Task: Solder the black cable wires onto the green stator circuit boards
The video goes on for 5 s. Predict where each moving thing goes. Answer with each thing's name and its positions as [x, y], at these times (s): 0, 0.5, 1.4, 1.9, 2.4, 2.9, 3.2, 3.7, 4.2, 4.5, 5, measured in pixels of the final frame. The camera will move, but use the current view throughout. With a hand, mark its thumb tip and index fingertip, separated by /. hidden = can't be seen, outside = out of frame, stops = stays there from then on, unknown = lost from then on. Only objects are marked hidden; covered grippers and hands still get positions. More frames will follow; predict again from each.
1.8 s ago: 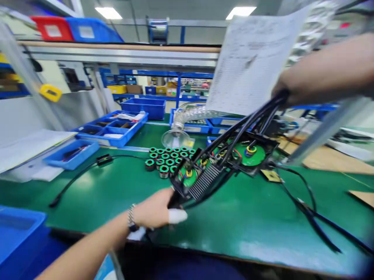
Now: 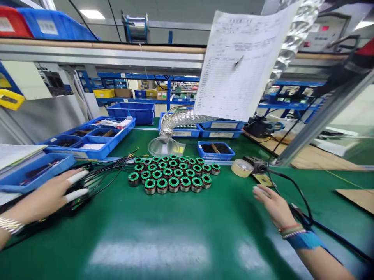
soldering iron: [263, 168] [265, 168] [253, 182] [228, 181] [241, 200] [202, 211] [204, 215] [204, 217] [188, 200] [187, 211] [194, 211]
stator with green circuit board: hidden hidden hidden [189, 203] [187, 205] [182, 244] [184, 246] [189, 260] [188, 266] [186, 263] [186, 263]
stator with green circuit board: hidden hidden hidden [219, 197] [219, 197] [192, 204] [190, 216] [189, 224] [188, 235] stops
stator with green circuit board: hidden hidden hidden hidden [177, 197] [177, 197] [177, 197] [177, 197] [176, 198] [179, 205] [183, 212]
left hand: [82, 188]/[85, 172] [166, 174]/[164, 163] [216, 173]/[211, 165] [218, 194]/[218, 183] [216, 246]/[216, 228] [178, 254]/[178, 227] [186, 257]/[186, 231] [190, 272]/[198, 253] [185, 279]/[190, 252] [140, 215]/[142, 203] [115, 190]/[113, 186]
right hand: [253, 189]/[255, 186] [268, 167]/[266, 167] [239, 173]/[236, 169] [217, 181]/[220, 170] [226, 201]/[228, 190] [187, 214]/[187, 195] [193, 223]/[189, 204] [194, 233]/[189, 213] [180, 206]/[176, 192] [178, 209]/[173, 199] [187, 216]/[181, 204]

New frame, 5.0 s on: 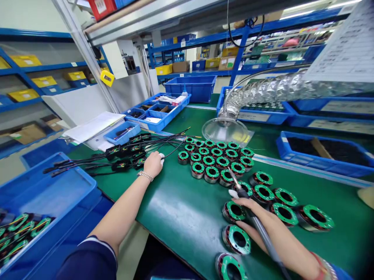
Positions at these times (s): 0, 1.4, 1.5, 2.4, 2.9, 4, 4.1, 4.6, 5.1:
soldering iron: [258, 224] [254, 221] [255, 220] [257, 222] [254, 215] [277, 214] [276, 214] [281, 224] outside
black cable with driver module: hidden hidden hidden [132, 180] [140, 181] [153, 166] [153, 166] [158, 168] [160, 167]
left hand: [165, 160]/[163, 156] [152, 142]/[150, 140] [148, 140]/[146, 140] [194, 195]/[197, 194] [204, 187]/[206, 185] [237, 203]/[240, 203] [235, 200]/[240, 200] [236, 200]/[240, 200] [242, 206]/[237, 207]
right hand: [240, 220]/[235, 203] [237, 222]/[234, 202] [237, 222]/[234, 202] [240, 219]/[235, 199] [238, 218]/[237, 197] [247, 202]/[252, 191] [247, 203]/[250, 192] [252, 206]/[253, 196] [309, 247]/[303, 230]

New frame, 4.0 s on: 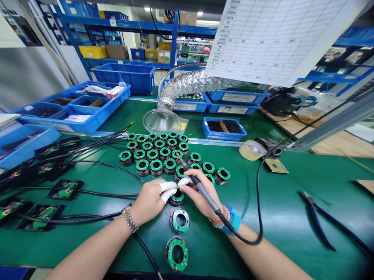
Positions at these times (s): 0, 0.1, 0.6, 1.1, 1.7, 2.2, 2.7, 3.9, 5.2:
soldering iron: [200, 187] [200, 188] [203, 195] [241, 215] [238, 211] [236, 215] [238, 213] [243, 214] [242, 215]
black cable with driver module: [65, 191] [66, 190] [73, 191] [82, 187] [86, 185] stops
right hand: [182, 187]/[184, 175] [182, 187]/[183, 177] [185, 189]/[184, 180] [217, 205]/[212, 195] [212, 204]/[206, 200] [212, 207]/[204, 202] [215, 204]/[207, 199] [216, 205]/[209, 202] [217, 207]/[209, 203]

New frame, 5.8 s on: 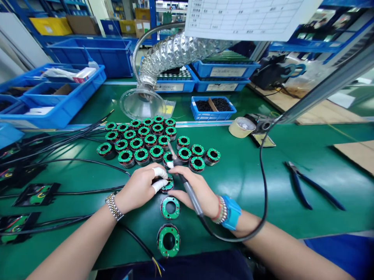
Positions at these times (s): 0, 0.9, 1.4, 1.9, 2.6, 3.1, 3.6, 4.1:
soldering iron: [188, 188] [224, 206] [226, 203] [224, 207] [227, 209] [226, 205] [194, 211] [196, 210]
black cable with driver module: [14, 228] [14, 228] [14, 228] [14, 228] [14, 228] [14, 228] outside [12, 222]
left hand: [165, 181]/[167, 182] [167, 182]/[165, 186] [166, 182]/[165, 186] [166, 182]/[164, 186] [166, 182]/[164, 186] [146, 181]/[150, 175] [98, 198]/[103, 190] [167, 201]/[171, 198]
right hand: [170, 193]/[168, 173] [200, 197]/[194, 187] [203, 195]/[193, 194] [202, 198]/[193, 196] [205, 200]/[195, 196] [208, 198]/[202, 188] [179, 218]/[173, 200] [176, 214]/[174, 193]

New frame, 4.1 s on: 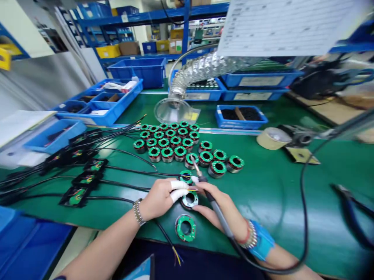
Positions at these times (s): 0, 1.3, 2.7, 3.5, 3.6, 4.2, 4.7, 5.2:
soldering iron: [215, 205] [266, 240] [255, 234] [270, 245] [267, 244] [263, 245] [236, 222] [213, 208]
black cable with driver module: [88, 180] [95, 177] [94, 177] [94, 177] [94, 177] [94, 176] [94, 177] [101, 177]
left hand: [189, 191]/[191, 191] [192, 195]/[190, 197] [194, 194]/[194, 196] [191, 197]/[191, 199] [191, 196]/[191, 199] [192, 196]/[191, 199] [192, 196]/[190, 199] [193, 195]/[193, 202]
right hand: [195, 205]/[195, 186] [237, 222]/[226, 215] [232, 221]/[226, 206] [239, 226]/[228, 220] [237, 224]/[226, 219] [234, 227]/[223, 220] [214, 211]/[213, 200] [197, 206]/[196, 187]

